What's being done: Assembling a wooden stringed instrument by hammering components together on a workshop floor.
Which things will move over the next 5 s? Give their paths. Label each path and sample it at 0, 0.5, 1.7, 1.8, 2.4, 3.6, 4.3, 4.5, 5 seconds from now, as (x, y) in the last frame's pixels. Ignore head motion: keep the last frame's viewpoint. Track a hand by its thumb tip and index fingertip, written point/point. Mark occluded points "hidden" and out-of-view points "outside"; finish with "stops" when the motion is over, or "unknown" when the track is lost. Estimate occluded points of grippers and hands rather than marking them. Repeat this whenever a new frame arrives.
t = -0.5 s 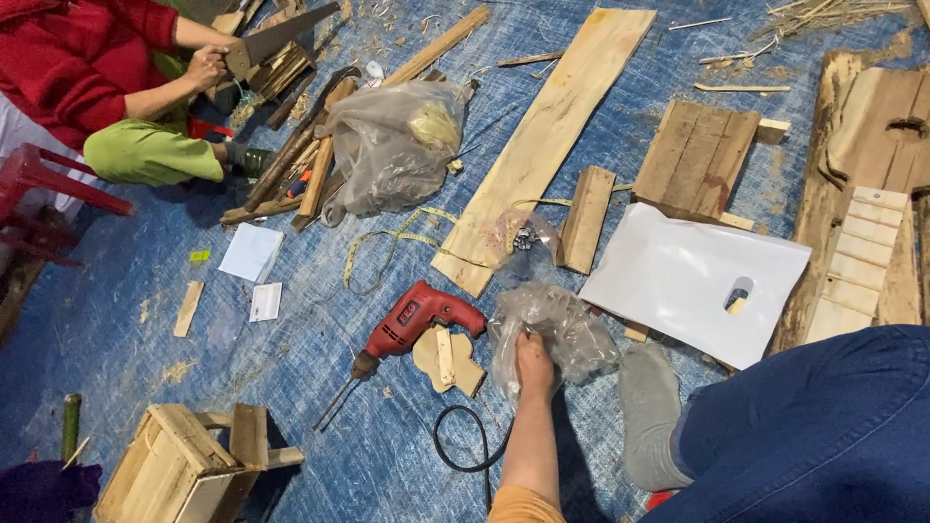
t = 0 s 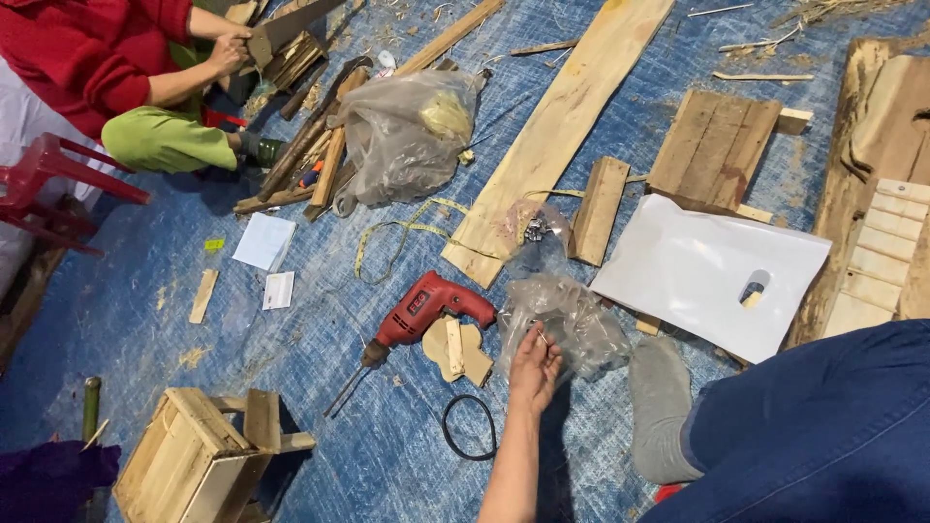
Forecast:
guitar-shaped wooden instrument: (898, 212) (898, 212) (898, 212) (898, 212) (898, 212) (901, 233) (908, 237) (913, 236) (917, 231)
white plastic bag with handle slot: (711, 275) (711, 275) (661, 311) (667, 308) (679, 322) (649, 321) stops
left hand: (540, 341)/(538, 325) (545, 337)/(549, 330) (602, 332)/(615, 308) (599, 324)/(609, 296) (777, 341)/(777, 342) (787, 392)/(761, 400) (824, 356)/(800, 363) (856, 346)/(818, 358) (857, 340)/(833, 342)

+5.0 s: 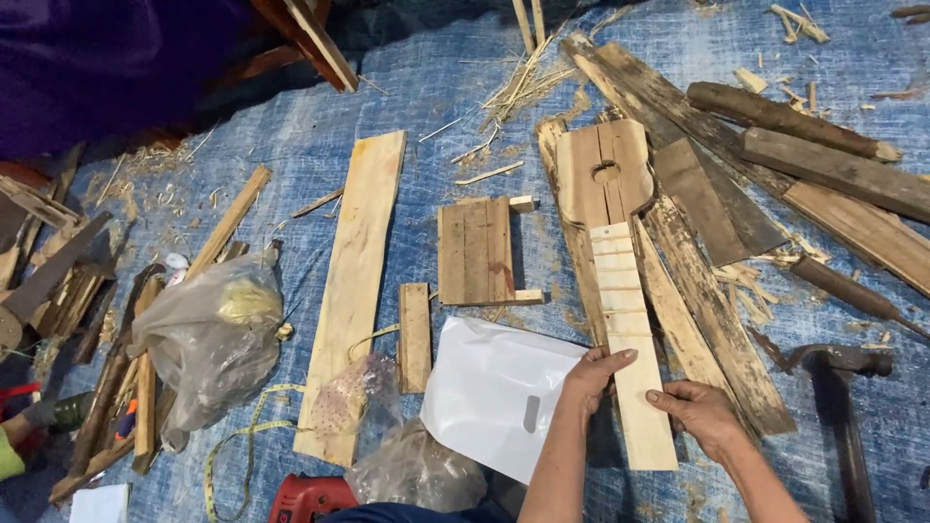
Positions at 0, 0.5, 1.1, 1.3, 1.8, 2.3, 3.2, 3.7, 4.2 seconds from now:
guitar-shaped wooden instrument: (616, 259) (617, 267) (615, 258) (607, 238) (608, 222) (616, 222) (602, 229) stops
white plastic bag with handle slot: (503, 395) (503, 395) (503, 395) (503, 395) (500, 358) (503, 350) (492, 364) stops
small nail: hidden hidden hidden hidden hidden (590, 329) (635, 395) (619, 406) (625, 414)
left hand: (630, 355)/(620, 360) (614, 299)/(624, 319) (622, 293)/(616, 304) (613, 271)/(595, 284) (581, 267)/(562, 270) (584, 334)/(579, 322) (623, 377)/(622, 364) (624, 406)/(616, 393) (634, 412)/(618, 401)
right hand: (652, 397)/(656, 397) (668, 408)/(673, 407) (669, 403)/(677, 399) (654, 381)/(665, 374) (640, 349)/(653, 351) (646, 343)/(668, 347) (637, 404)/(632, 389) (670, 405)/(671, 396) (674, 407)/(674, 397)

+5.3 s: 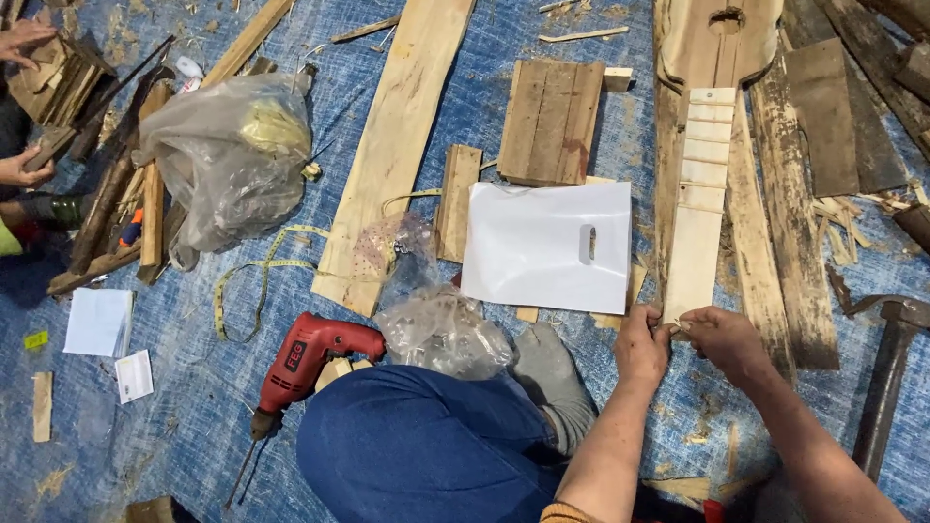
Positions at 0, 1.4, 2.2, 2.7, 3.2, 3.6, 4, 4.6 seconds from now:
small nail: (673, 325) (661, 321) (668, 315) (673, 311) (678, 310) stops
left hand: (665, 332)/(655, 316) (662, 330)/(665, 320) (657, 333)/(664, 319) (667, 328)/(664, 320) (672, 332)/(667, 324) (670, 333)/(668, 324) (674, 314)/(672, 307) (674, 310)/(675, 304)
right hand: (688, 330)/(682, 326) (673, 319)/(669, 329) (681, 324)/(680, 325) (694, 307)/(690, 305) stops

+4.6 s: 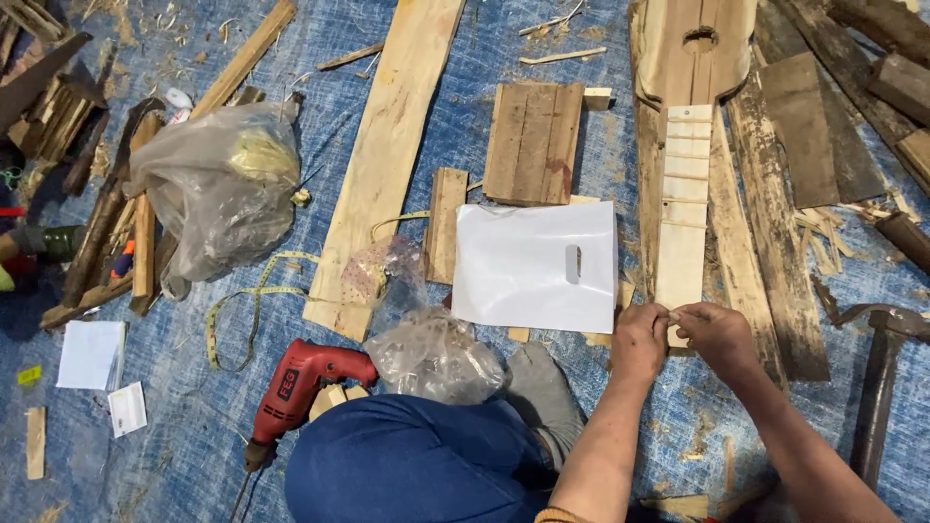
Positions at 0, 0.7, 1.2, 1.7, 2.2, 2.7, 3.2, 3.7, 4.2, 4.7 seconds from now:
claw hammer: (878, 381) (878, 381) (878, 381) (883, 376) (816, 341) (731, 368) stops
right hand: (680, 320)/(678, 317) (697, 394)/(693, 395) (703, 378)/(707, 384) (860, 372)/(891, 383) (784, 335)/(804, 337) (707, 375)/(728, 365) (708, 371)/(728, 355) (707, 367)/(729, 357) (704, 370)/(724, 370) (705, 368)/(725, 364)

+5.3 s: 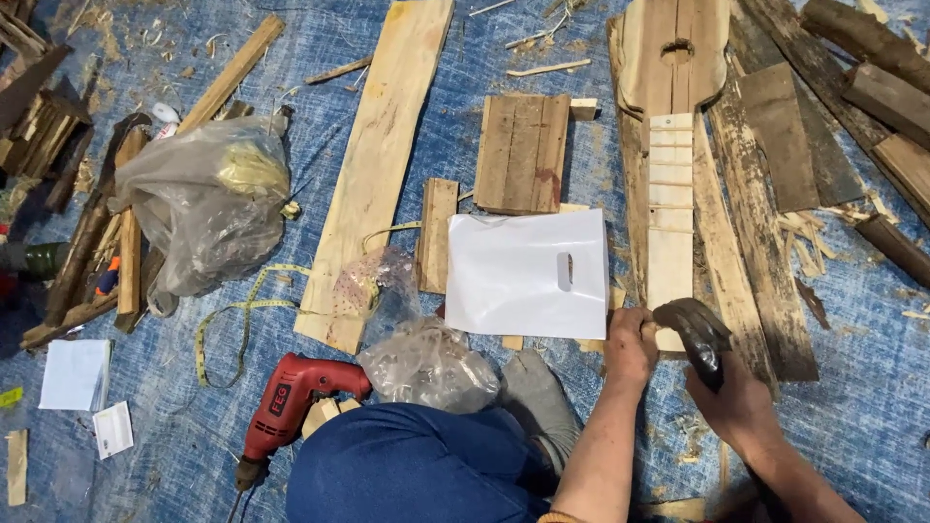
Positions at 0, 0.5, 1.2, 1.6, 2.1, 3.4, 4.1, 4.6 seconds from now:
claw hammer: (716, 376) (842, 358) (853, 382) (853, 382) (853, 382) (853, 382) (852, 377) (830, 353)
right hand: (693, 380)/(711, 373) (807, 349)/(846, 360) (678, 321)/(677, 303) (656, 312)/(653, 304) (654, 316)/(649, 311) (654, 318)/(652, 312) (835, 365)/(867, 366) (819, 328)/(842, 331)

